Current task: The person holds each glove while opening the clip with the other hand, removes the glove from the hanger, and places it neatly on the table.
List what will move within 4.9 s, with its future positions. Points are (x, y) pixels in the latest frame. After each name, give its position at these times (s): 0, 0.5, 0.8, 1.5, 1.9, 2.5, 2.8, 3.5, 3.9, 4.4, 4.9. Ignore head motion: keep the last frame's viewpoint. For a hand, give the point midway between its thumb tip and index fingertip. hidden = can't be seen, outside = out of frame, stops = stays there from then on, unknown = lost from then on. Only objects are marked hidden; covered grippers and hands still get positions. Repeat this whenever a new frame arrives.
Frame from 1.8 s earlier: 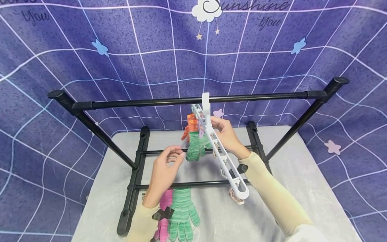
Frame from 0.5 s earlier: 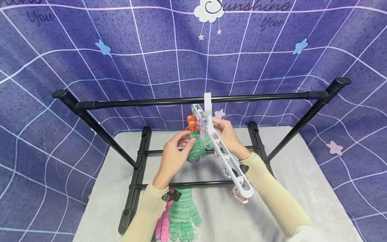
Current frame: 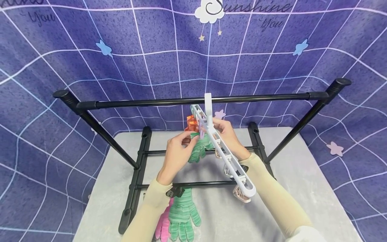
green knit glove: (200, 148) (200, 149) (200, 150) (200, 150) (200, 151) (200, 151) (199, 152) (200, 154) (199, 156) (199, 158) (197, 159)
left hand: (194, 136) (194, 135) (194, 135) (194, 135) (195, 136) (195, 136) (195, 137) (195, 138) (194, 141) (193, 143) (191, 145)

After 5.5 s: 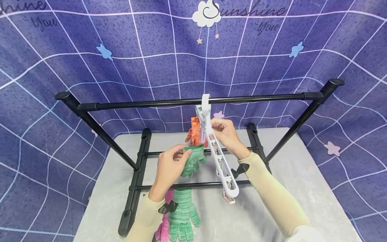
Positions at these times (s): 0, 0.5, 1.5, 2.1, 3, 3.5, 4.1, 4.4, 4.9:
white plastic clip hanger: (215, 149) (214, 149) (211, 149) (216, 150) (213, 150) (209, 149) (203, 148) stops
green knit glove: (193, 161) (194, 163) (194, 169) (194, 177) (197, 190) (196, 198) (198, 203) (200, 205) (202, 207)
left hand: (187, 150) (187, 152) (187, 158) (185, 162) (188, 174) (188, 178) (188, 180) (189, 184) (190, 188)
right hand: (202, 130) (202, 129) (202, 129) (202, 129) (203, 127) (206, 125) (209, 114) (206, 114) (206, 113)

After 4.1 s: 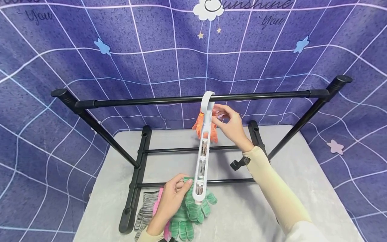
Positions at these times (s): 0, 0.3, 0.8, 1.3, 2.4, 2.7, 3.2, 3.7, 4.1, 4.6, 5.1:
green knit glove: (199, 202) (200, 204) (203, 206) (204, 210) (204, 212) stops
left hand: (189, 179) (190, 183) (191, 187) (192, 188) (197, 193) (195, 196) (194, 196) (192, 197) (192, 196) (189, 196) (188, 196)

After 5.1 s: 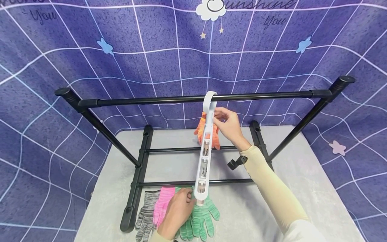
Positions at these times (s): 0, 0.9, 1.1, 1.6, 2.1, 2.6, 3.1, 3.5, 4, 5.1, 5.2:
white plastic clip hanger: (206, 147) (209, 147) (210, 147) (211, 147) (214, 147) (217, 148) (220, 147) (222, 147) (220, 147) (216, 147) (215, 147)
orange knit glove: (203, 134) (203, 134) (203, 134) (203, 134) (203, 134) (203, 134) (202, 142) (202, 144) (203, 145) (200, 146) (200, 146)
left hand: (189, 195) (188, 181) (187, 175) (186, 159) (185, 145) (188, 133) (192, 131) (195, 131) stops
right hand: (207, 114) (206, 117) (205, 117) (205, 118) (205, 120) (202, 120) stops

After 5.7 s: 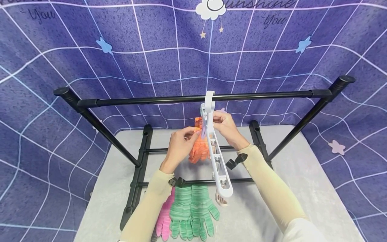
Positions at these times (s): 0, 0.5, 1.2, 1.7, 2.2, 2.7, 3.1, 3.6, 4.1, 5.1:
orange knit glove: (200, 146) (199, 146) (199, 149) (199, 148) (198, 149) (197, 149) (196, 150) (193, 153) (192, 155) (194, 171)
left hand: (195, 132) (195, 132) (194, 133) (194, 133) (192, 134) (190, 134) (187, 136) (184, 139) (183, 143) (182, 156)

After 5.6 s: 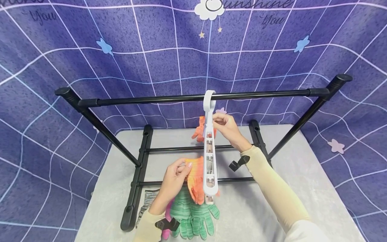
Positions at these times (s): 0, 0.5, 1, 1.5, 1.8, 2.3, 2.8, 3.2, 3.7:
orange knit glove: (198, 179) (205, 188) (212, 194) (217, 199) stops
left hand: (189, 164) (196, 169) (198, 174) (203, 179) (204, 180) stops
right hand: (204, 122) (205, 119) (206, 117) (206, 116) (207, 116) (211, 113) (216, 104) (214, 101) (211, 100)

